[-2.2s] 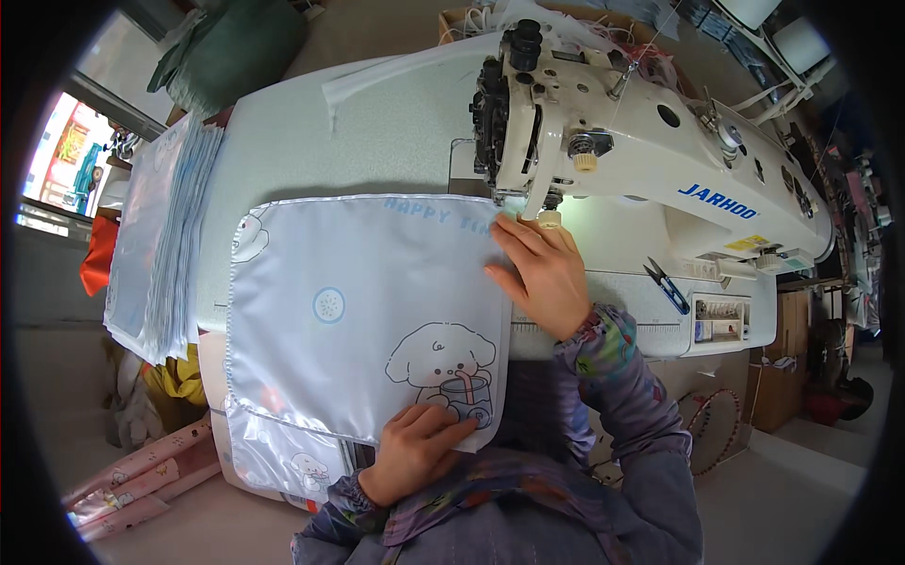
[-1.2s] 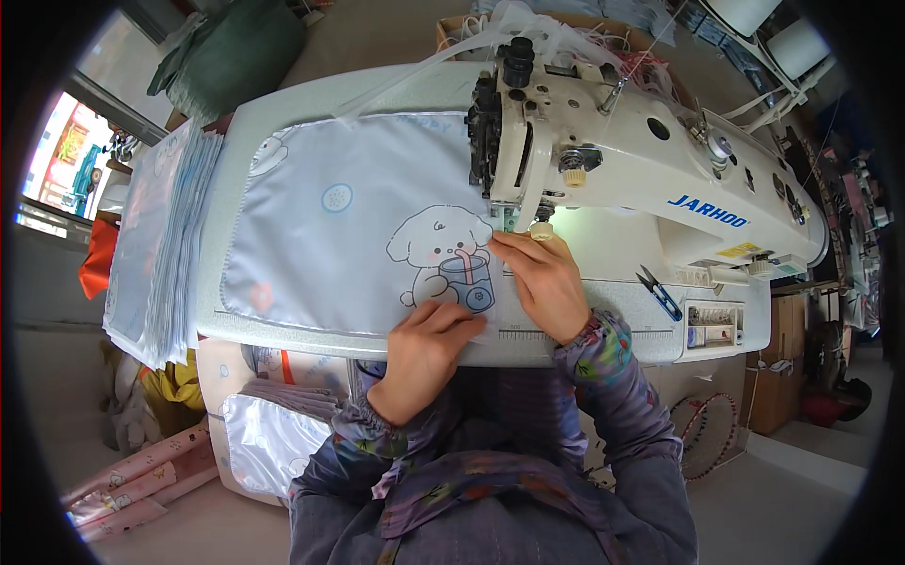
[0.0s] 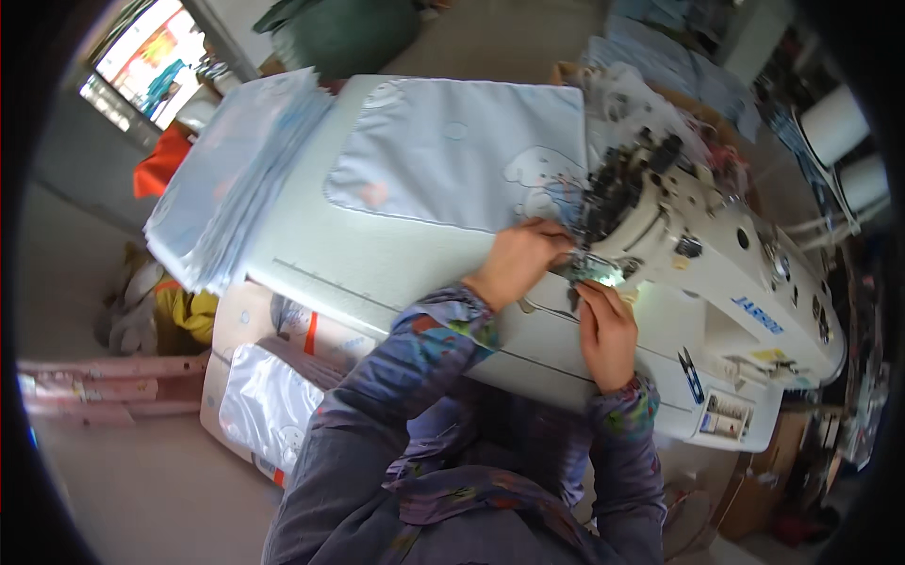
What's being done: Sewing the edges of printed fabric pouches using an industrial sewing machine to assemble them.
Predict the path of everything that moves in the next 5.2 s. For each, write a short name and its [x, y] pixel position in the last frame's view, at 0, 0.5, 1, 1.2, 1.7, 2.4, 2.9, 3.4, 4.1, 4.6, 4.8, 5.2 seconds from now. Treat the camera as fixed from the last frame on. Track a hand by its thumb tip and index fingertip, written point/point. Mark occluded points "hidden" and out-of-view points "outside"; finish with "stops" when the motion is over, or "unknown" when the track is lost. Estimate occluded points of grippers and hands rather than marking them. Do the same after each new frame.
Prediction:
light blue puppy-print fabric pouch: [464, 150] [404, 263] [444, 269] [450, 267] [451, 266] [417, 334] [193, 242] [373, 252] [424, 269] [434, 277] stops
left hand: [559, 259]/[568, 250] [419, 402]/[421, 392] [411, 358]/[435, 306] [413, 356]/[442, 308] [414, 359]/[440, 308] [310, 321]/[323, 320] [359, 219]/[382, 173] [520, 290]/[533, 270] [548, 289]/[562, 263] [555, 294]/[570, 265] stops
right hand: [587, 308]/[580, 288] [534, 355]/[499, 332] [529, 377]/[496, 351] [525, 374]/[499, 349] [528, 374]/[498, 349] [583, 386]/[561, 376] [489, 401]/[486, 335] [474, 392]/[489, 352] [493, 397]/[508, 357] [508, 399]/[524, 362] [498, 413]/[514, 374] [499, 407]/[516, 369]

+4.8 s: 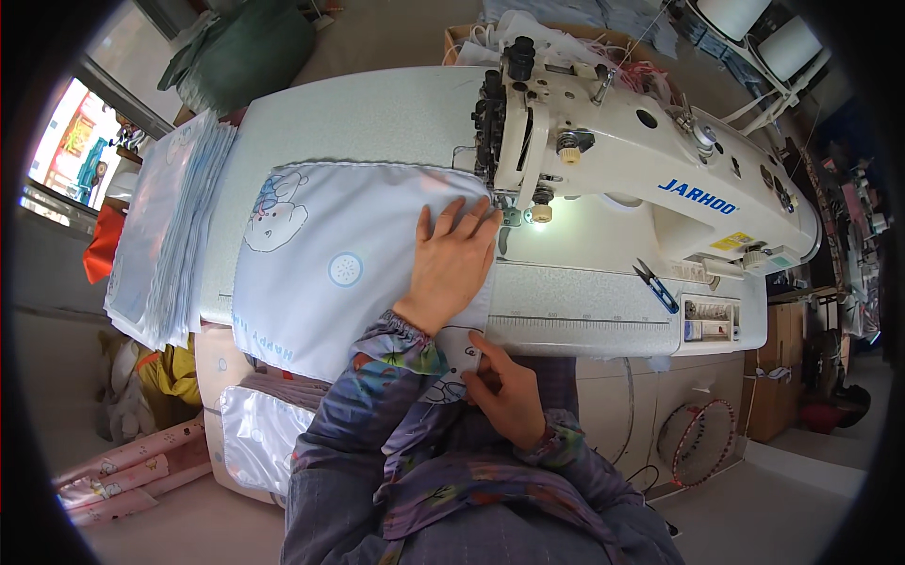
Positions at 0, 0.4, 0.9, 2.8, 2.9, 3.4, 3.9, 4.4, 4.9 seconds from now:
light blue puppy-print fabric pouch: [362, 261] [362, 258] [367, 236] [332, 415] [249, 451] [287, 432] [245, 422] stops
light blue puppy-print fabric pouch: [153, 223] [153, 223] [153, 223] [153, 223] [153, 223] [153, 223] [153, 223] [154, 215] [307, 277]
left hand: [487, 246]/[495, 216] [487, 242]/[495, 215] [487, 252]/[494, 229] [287, 462]/[283, 449] [268, 485]/[268, 475] [287, 482]/[290, 488] [166, 324]/[147, 320] [165, 262]/[163, 263] [375, 358]/[387, 339]
right hand: [466, 378]/[470, 336] [465, 372]/[470, 330] [476, 337]/[479, 298] [457, 387]/[430, 371] [445, 375]/[421, 351] [450, 355]/[441, 346] [436, 352]/[426, 343] [490, 346]/[484, 337] [418, 312]/[412, 263]

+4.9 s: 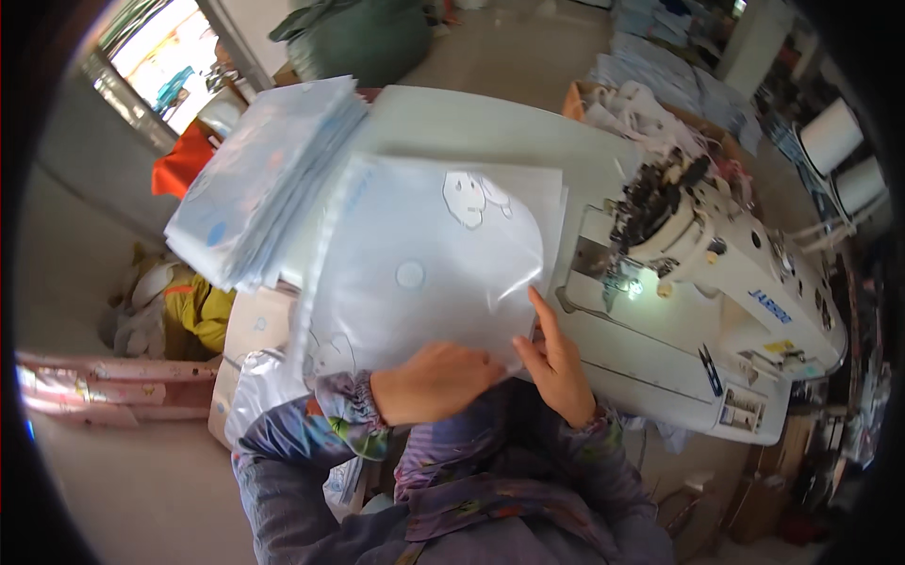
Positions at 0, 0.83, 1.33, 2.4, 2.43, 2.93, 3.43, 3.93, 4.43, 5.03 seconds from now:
light blue puppy-print fabric pouch: [431, 275] [478, 318] [484, 326] [491, 330] [495, 331] [508, 320] [508, 310] [508, 319] [479, 329] [474, 329]
left hand: [473, 371]/[488, 357] [556, 252]/[541, 249] [554, 250]/[545, 255] [578, 303]/[585, 281] [581, 311]/[590, 287] [598, 309]/[610, 278] [597, 303]/[604, 281] [475, 267]/[471, 245] [342, 331]/[348, 328] [349, 357]/[358, 345]
right hand: [527, 342]/[536, 297] [523, 395]/[556, 348] [518, 398]/[529, 371] [530, 408]/[559, 378] [534, 409]/[562, 379] [542, 398]/[565, 370] [540, 409]/[565, 376] [531, 425]/[564, 390] [523, 440]/[566, 400] [524, 453]/[549, 410]

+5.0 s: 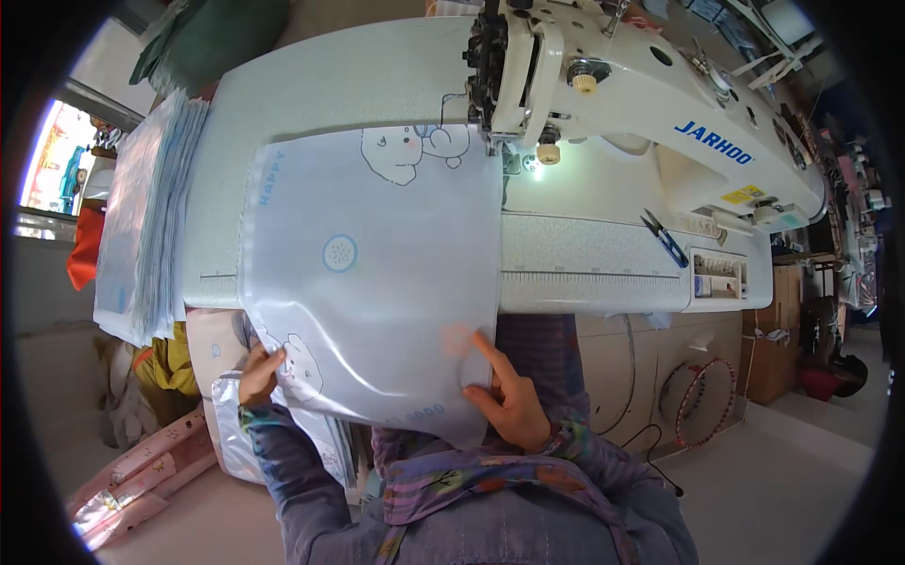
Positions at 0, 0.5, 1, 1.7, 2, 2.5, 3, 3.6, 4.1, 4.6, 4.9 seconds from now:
light blue puppy-print fabric pouch: [375, 275] [376, 234] [379, 168] [362, 115] [342, 184] [354, 247] [353, 249] [360, 256] [362, 202] [359, 143] [357, 137]
left hand: [281, 353]/[286, 336] [263, 322]/[268, 320] [265, 249]/[263, 253] [269, 196]/[257, 207] [312, 313]/[311, 318] [390, 360]/[380, 340] [244, 322]/[244, 311] [234, 330]/[232, 323] [234, 293]/[224, 287] [240, 234]/[227, 246] [248, 242]/[227, 232]
right hand: [471, 391]/[480, 335] [483, 340]/[491, 281] [492, 256]/[496, 232] [464, 240]/[472, 186] [484, 223]/[493, 179] [453, 345]/[444, 322] [453, 341]/[455, 316] [474, 349]/[490, 297] [495, 301]/[500, 266] [478, 251]/[481, 200] [483, 235]/[490, 186]

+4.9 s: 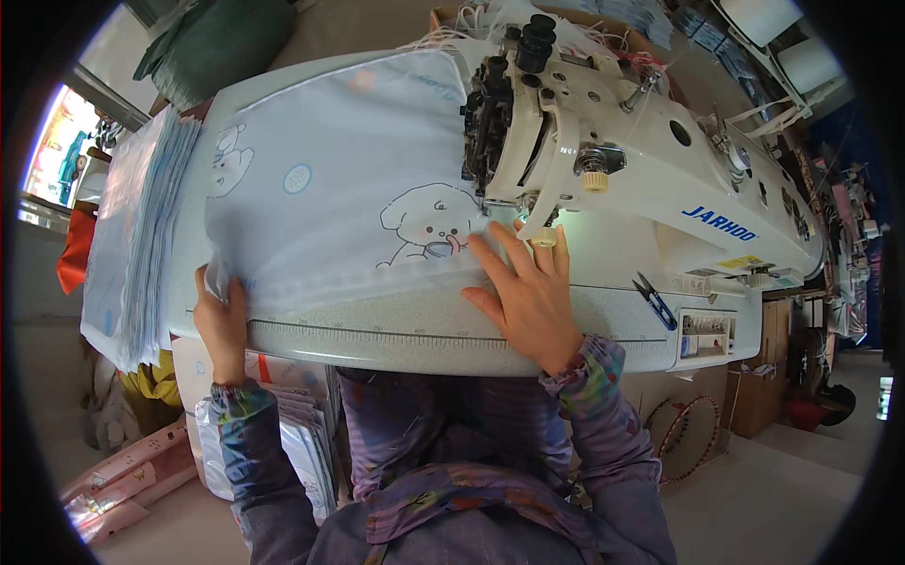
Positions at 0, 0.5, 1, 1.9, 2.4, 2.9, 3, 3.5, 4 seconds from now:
light blue puppy-print fabric pouch: [344, 181] [327, 268] [340, 284] [366, 219] [370, 151] [370, 123] [376, 120] [360, 133] [335, 311]
left hand: [231, 279]/[210, 266] [351, 421]/[332, 409] [218, 359]/[227, 357] [246, 326]/[249, 321] [258, 243]/[242, 260] [229, 216]/[228, 210] [230, 216]/[233, 191] [255, 262]/[276, 233] [403, 460]/[433, 430]
right hand: [469, 294]/[478, 243] [479, 288]/[476, 248] [465, 312]/[462, 256] [479, 308]/[478, 254] [483, 306]/[477, 256] [487, 299]/[479, 250] [488, 296]/[481, 248] [486, 292]/[482, 248] [468, 288]/[474, 243]

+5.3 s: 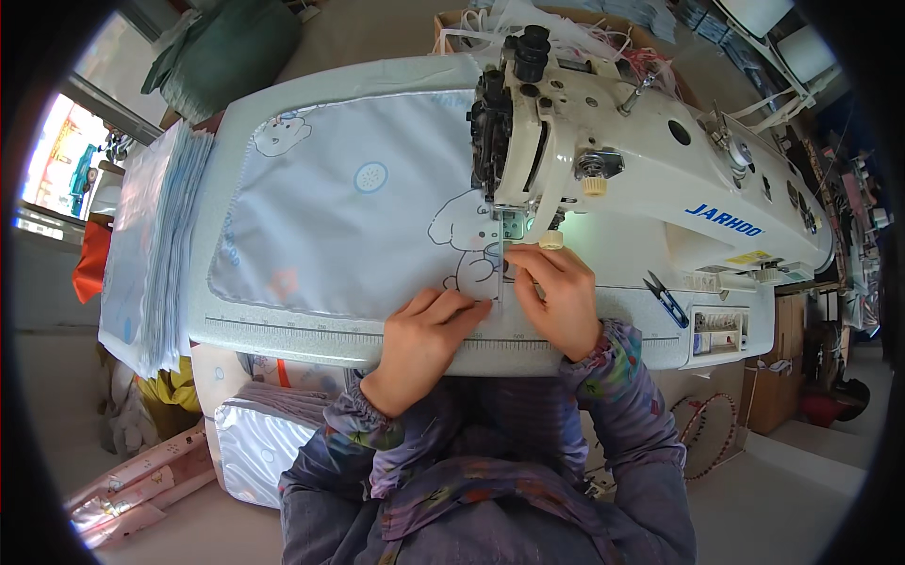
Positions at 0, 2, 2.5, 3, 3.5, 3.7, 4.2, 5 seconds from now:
light blue puppy-print fabric pouch: [361, 205] [275, 435] [258, 472] [193, 490] stops
light blue puppy-print fabric pouch: [139, 243] [139, 243] [139, 243] [141, 233] [256, 262] [335, 288] [360, 318] [365, 327]
left hand: [456, 328]/[488, 304] [314, 474]/[315, 467] [237, 476]/[218, 485] [162, 282]/[154, 278] [329, 338]/[342, 323] [409, 356]/[425, 334] [419, 199]/[415, 204] [446, 224]/[438, 211]
right hand: [523, 271]/[512, 256] [423, 457]/[400, 440] [442, 423]/[430, 405] [451, 409]/[438, 388] [397, 324]/[386, 277] [430, 321]/[426, 280] [433, 359]/[456, 302] [442, 395]/[450, 381]

